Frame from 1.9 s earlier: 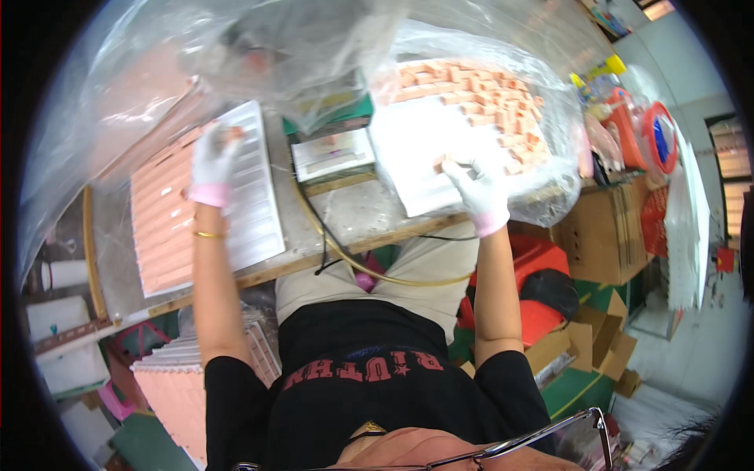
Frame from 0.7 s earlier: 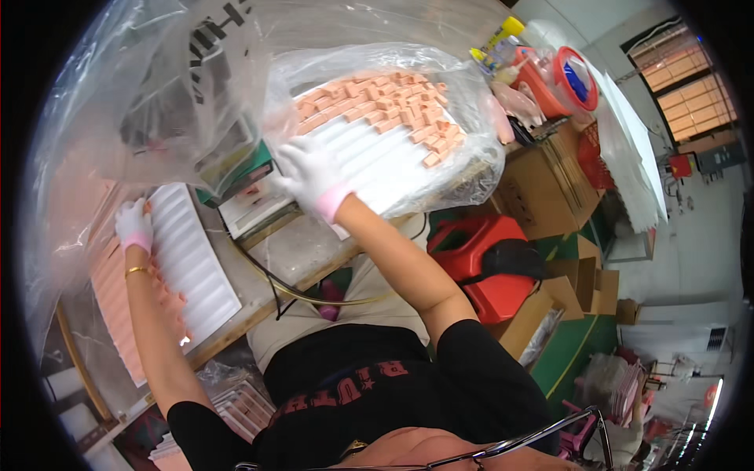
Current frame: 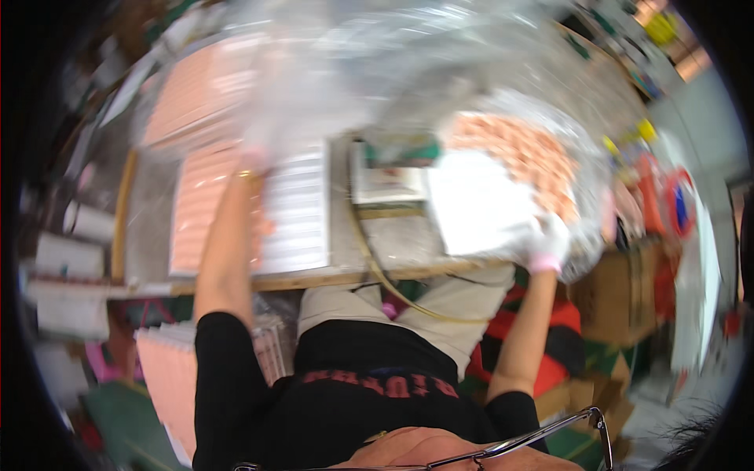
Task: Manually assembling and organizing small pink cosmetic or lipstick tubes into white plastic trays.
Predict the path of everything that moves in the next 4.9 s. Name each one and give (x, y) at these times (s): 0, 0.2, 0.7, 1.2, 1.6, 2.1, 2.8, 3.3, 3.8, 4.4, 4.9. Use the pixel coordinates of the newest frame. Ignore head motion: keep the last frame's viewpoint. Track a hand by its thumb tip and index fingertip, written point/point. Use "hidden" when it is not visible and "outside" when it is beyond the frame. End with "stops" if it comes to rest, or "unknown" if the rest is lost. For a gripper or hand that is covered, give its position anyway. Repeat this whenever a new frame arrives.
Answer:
pink tube cap: hidden (528, 209) (504, 212) (472, 213) (466, 221) (395, 206) (395, 218) (387, 172) hidden hidden hidden
pink lipstick tube base: hidden hidden hidden hidden hidden hidden hidden (258, 234) (285, 223) (394, 229) hidden
pink tube cap: hidden hidden hidden hidden hidden hidden hidden hidden (534, 214) (409, 228) (398, 168)
left hand: (270, 140)/(272, 128) (266, 143)/(268, 129) (270, 135)/(256, 134) (267, 140)/(274, 130) (259, 137)/(265, 124) (384, 227)/(379, 174) (387, 226)/(384, 183) (253, 235)/(250, 219) (293, 233)/(286, 217) (394, 241)/(394, 217) (352, 170)/(344, 147)
right hand: (526, 215)/(533, 216) (523, 212)/(533, 211) (501, 215)/(513, 207) (471, 216)/(483, 198) (463, 224)/(474, 207) (399, 214)/(398, 189) (392, 233)/(393, 207) (383, 175)/(396, 158) (530, 217)/(541, 217) (408, 239)/(406, 208) (392, 181)/(400, 164)

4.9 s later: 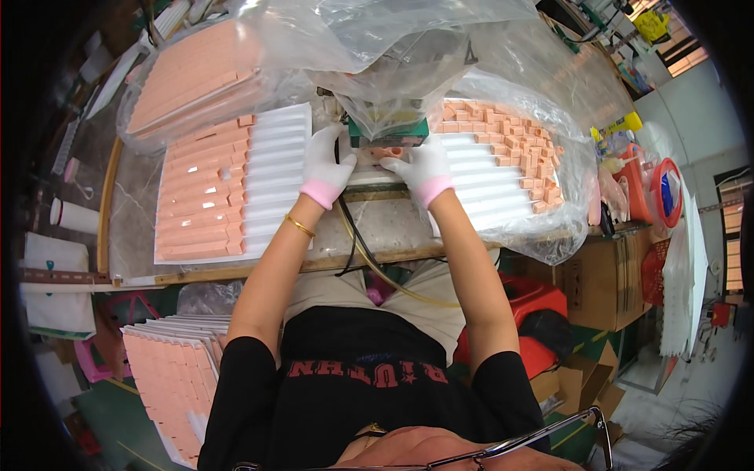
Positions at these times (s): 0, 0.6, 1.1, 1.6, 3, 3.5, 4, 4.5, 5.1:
pink lipstick tubes: hidden (348, 135) (356, 139) (322, 221) hidden hidden hidden hidden hidden
pink lipstick tubes: hidden (379, 153) (390, 151) (360, 206) (279, 272) (263, 333) hidden hidden hidden
left hand: (349, 152)/(343, 129) (351, 147)/(341, 123) (367, 151)/(355, 125) (338, 237)/(327, 219) (156, 407)/(142, 397) (284, 336)/(275, 313) (168, 442)/(167, 444) (162, 434)/(162, 434) (160, 455)/(156, 446)
right hand: (388, 165)/(397, 149) (389, 169)/(400, 146) (381, 163)/(386, 146) (354, 224)/(345, 202) (281, 292)/(270, 271) (276, 352)/(234, 328) (270, 319)/(238, 277) (279, 298)/(253, 264) (284, 284)/(263, 253)

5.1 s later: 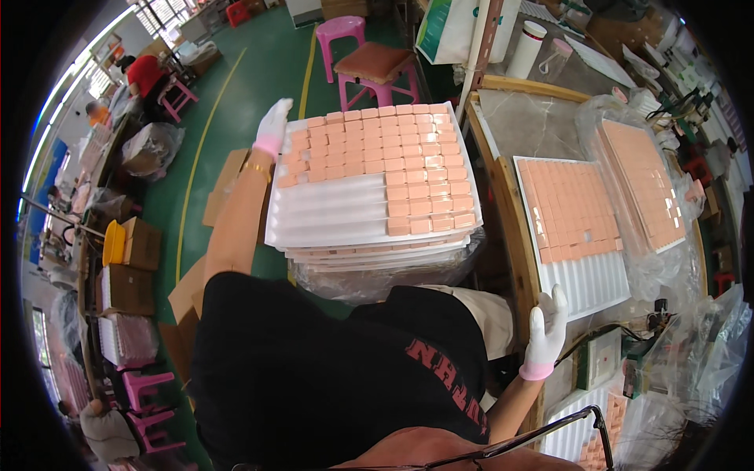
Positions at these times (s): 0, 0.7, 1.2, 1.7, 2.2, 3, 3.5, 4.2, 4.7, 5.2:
pink lipstick tube base: hidden hidden hidden hidden hidden hidden (559, 319) (545, 326) stops
left hand: (291, 107)/(297, 104) (259, 110)/(276, 110) (587, 229)/(600, 224) (619, 243)/(619, 224) (609, 229)/(609, 217) (615, 243)/(614, 235) (555, 325)/(566, 316) (540, 332)/(556, 325) (542, 332)/(559, 326) unknown
right hand: (536, 311)/(555, 289) (540, 319)/(559, 299) (540, 365)/(560, 355) (552, 463)/(561, 464) outside (563, 470)/outside outside outside (587, 469)/outside (587, 468)/outside

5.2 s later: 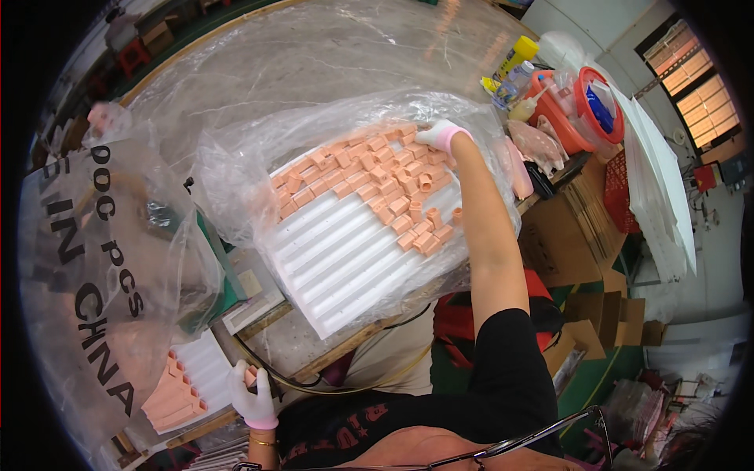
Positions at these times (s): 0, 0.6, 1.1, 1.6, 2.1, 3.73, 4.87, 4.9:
pink lipstick tube base: (251, 374) (251, 374) (251, 376) (246, 346) (271, 327) hidden hidden hidden
pink tube cap: hidden hidden (443, 144) (359, 217) (274, 321) hidden hidden hidden
pink tube cap: hidden hidden (337, 250) (337, 250) (337, 250) (344, 245) (254, 284) (252, 284)
right hand: (416, 139)/(424, 134) (421, 157)/(416, 131) (449, 152)/(438, 134) (363, 231)/(358, 199) (278, 345)/(268, 315) (357, 238)/(347, 231) (267, 275)/(270, 257) (262, 277)/(265, 258)

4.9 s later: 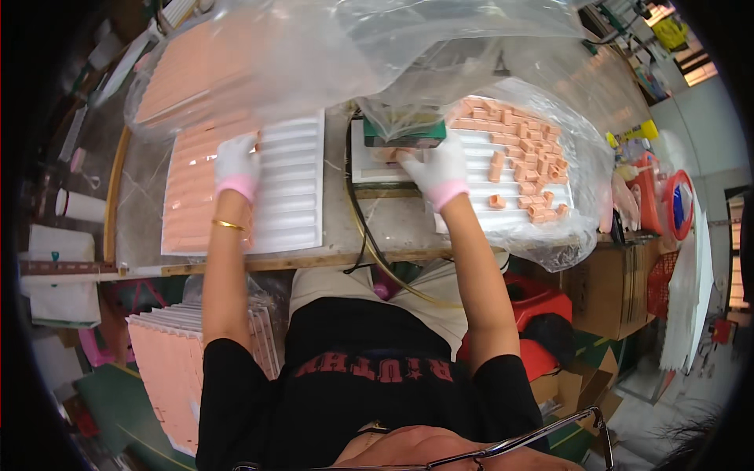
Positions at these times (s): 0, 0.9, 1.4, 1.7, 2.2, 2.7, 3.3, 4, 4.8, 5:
pink lipstick tube base: (253, 150) (374, 184) hidden hidden hidden hidden hidden hidden hidden hidden
pink tube cap: (495, 172) (390, 182) (390, 178) (394, 152) hidden hidden hidden hidden hidden hidden
pink tube cap: (497, 158) (497, 158) (497, 158) (497, 158) (498, 159) (388, 187) hidden hidden hidden hidden
pink lipstick tube base: hidden hidden hidden (246, 175) (252, 173) (378, 187) hidden hidden hidden hidden
pink lipstick tubes: hidden hidden hidden hidden hidden hidden hidden (364, 141) (307, 212) (212, 325)
pink lipstick tube: hidden hidden hidden hidden hidden hidden hidden (403, 153) (359, 188) (309, 202)
left hand: (258, 151)/(258, 141) (370, 195)/(373, 174) (351, 192)/(348, 166) (243, 179)/(240, 166) (251, 172)/(249, 165) (375, 180)/(376, 172) (375, 163)/(356, 122) (385, 161)/(368, 120) (319, 223)/(308, 195) (234, 333)/(210, 312)
right hand: (407, 156)/(420, 143) (405, 191)/(398, 167) (392, 190)/(399, 172) (394, 161)/(404, 147) (492, 159)/(501, 151) (391, 193)/(387, 167) (412, 150)/(417, 141) (401, 160)/(405, 145) (361, 203)/(353, 170) (317, 215)/(300, 185)

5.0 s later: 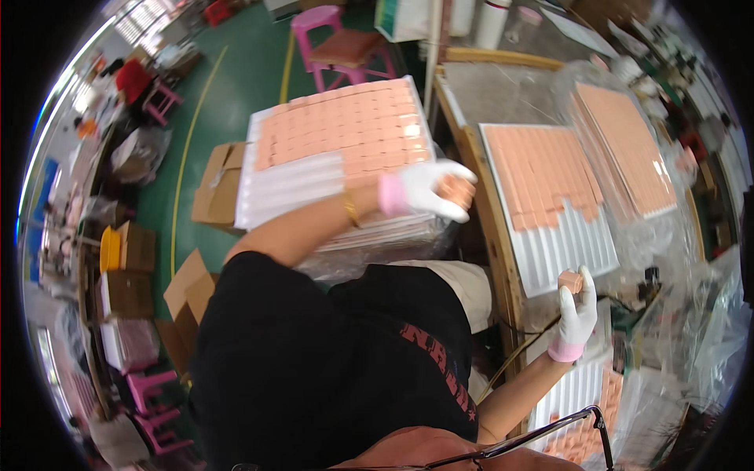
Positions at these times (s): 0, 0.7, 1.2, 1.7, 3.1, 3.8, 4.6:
pink lipstick tubes: (456, 191) (332, 162) (331, 166) (331, 166) hidden hidden hidden
pink lipstick tube: (570, 281) (521, 237) (347, 209) (334, 200) hidden hidden hidden
pink lipstick tube base: hidden hidden hidden hidden (542, 301) (554, 333) hidden
pink tube cap: hidden hidden hidden hidden (547, 421) (573, 342) (591, 323)
left hand: (453, 216)/(466, 188) (335, 178)/(333, 156) (313, 166)/(312, 146) (290, 161)/(317, 137) (539, 294)/(545, 297) (562, 324)/(562, 333) (546, 216)/(555, 205)
right hand: (564, 291)/(578, 271) (513, 248)/(522, 225) (356, 218)/(347, 198) (355, 209)/(356, 181) (543, 422)/(552, 418) (565, 348)/(579, 342) (588, 324)/(597, 330)

